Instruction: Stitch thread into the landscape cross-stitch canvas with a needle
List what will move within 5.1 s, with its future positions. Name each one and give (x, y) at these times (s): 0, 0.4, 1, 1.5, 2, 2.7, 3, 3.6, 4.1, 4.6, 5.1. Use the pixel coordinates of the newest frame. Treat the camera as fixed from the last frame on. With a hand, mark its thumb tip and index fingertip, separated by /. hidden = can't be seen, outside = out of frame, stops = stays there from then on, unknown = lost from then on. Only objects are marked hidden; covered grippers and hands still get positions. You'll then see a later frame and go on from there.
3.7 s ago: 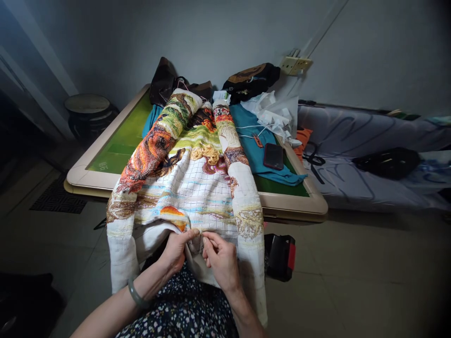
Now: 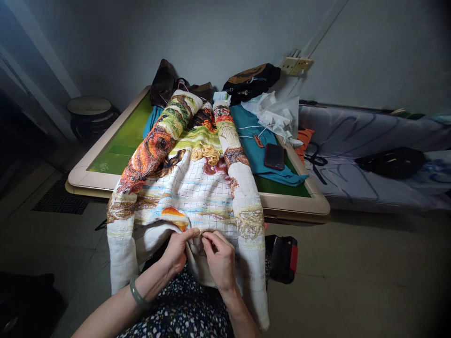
needle with thread: (201, 235) (201, 235) (201, 235) (201, 226) (242, 212) (201, 235) (200, 233) (199, 237) (199, 238) (199, 236) (201, 232)
right hand: (206, 237)/(199, 237) (208, 237)/(200, 236) (205, 236)/(201, 238) (203, 223)/(201, 227) (244, 210)/(243, 216) (206, 237)/(199, 235) (203, 237)/(198, 239) (202, 237)/(199, 242) (201, 239)/(198, 239) (201, 237)/(198, 238) (202, 232)/(204, 234)

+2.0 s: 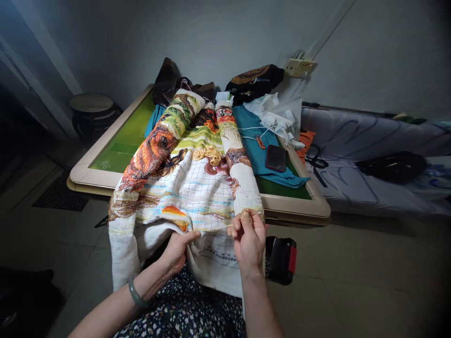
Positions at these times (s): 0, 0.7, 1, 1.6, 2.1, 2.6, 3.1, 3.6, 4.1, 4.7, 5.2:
needle with thread: (244, 212) (202, 234) (201, 233) (200, 236) (200, 237) (200, 235) (202, 232) (202, 228) (202, 220) (219, 227) (201, 234)
left hand: (201, 231)/(198, 220) (200, 231)/(198, 223) (200, 231)/(199, 227) (201, 228)/(200, 227) (202, 228)/(200, 229) (202, 227)/(201, 229) (201, 227)/(201, 234) (200, 232)/(200, 224) (203, 233)/(199, 222) (203, 231)/(202, 225) (200, 232)/(198, 226)
right hand: (245, 210)/(244, 217) (207, 237)/(200, 234) (204, 236)/(199, 238) (203, 236)/(200, 241) (202, 238)/(199, 238) (202, 236)/(199, 238) (204, 231)/(205, 233) (207, 227)/(203, 232) (206, 218)/(206, 222) (220, 225)/(217, 229) (202, 236)/(198, 237)

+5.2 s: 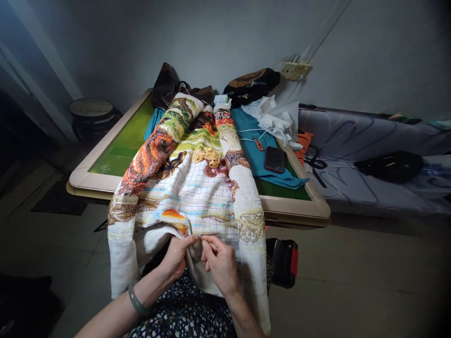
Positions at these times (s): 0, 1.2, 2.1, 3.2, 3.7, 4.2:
needle with thread: (201, 238) (199, 238) (236, 215) (200, 237) stops
right hand: (202, 240)/(198, 240) (202, 239)/(198, 243) (234, 214)/(231, 223) (200, 238)/(197, 241) (199, 240)/(198, 243) (199, 242)/(197, 241)

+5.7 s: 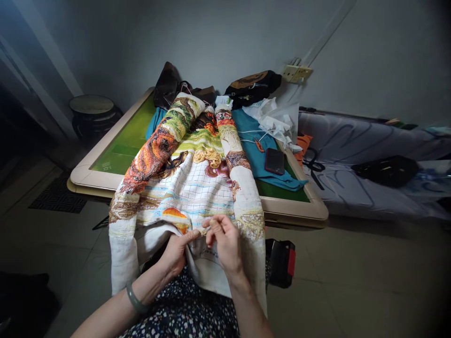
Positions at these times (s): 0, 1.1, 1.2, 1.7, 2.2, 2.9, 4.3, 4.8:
needle with thread: (210, 222) (235, 206) (233, 205) (215, 204) (210, 196) (214, 201) (198, 234) (197, 236)
right hand: (211, 219)/(209, 223) (233, 206)/(235, 215) (232, 205)/(233, 212) (214, 204)/(216, 206) (208, 197)/(208, 199) (212, 201)/(212, 204) (200, 236)/(196, 239) (199, 237)/(196, 242)

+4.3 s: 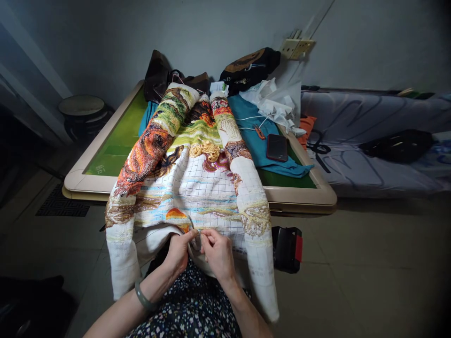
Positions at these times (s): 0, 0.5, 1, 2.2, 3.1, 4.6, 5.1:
needle with thread: (200, 232) (199, 234) (199, 234) (232, 210) (200, 235) stops
right hand: (202, 234)/(199, 237) (201, 235)/(199, 240) (201, 236)/(198, 238) (233, 210)/(232, 220) (203, 237)/(198, 237) stops

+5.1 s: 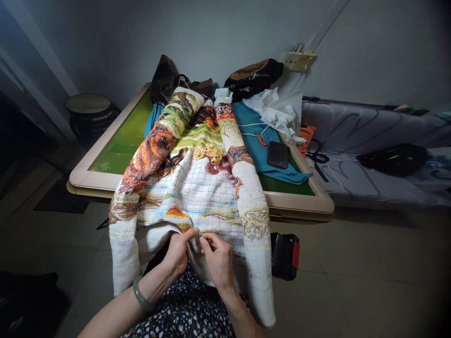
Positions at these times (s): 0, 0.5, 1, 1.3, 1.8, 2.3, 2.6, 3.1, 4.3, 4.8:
needle with thread: (200, 236) (200, 236) (200, 234) (201, 230) (228, 208) (206, 233) (202, 235) (202, 234) (200, 236) (199, 229)
right hand: (203, 237)/(198, 239) (201, 237)/(198, 239) (202, 235)/(198, 239) (204, 230)/(202, 229) (224, 207)/(225, 215) (209, 235)/(205, 236) (206, 237)/(200, 237) (205, 237)/(198, 236) (202, 237)/(198, 239) (203, 228)/(198, 232)

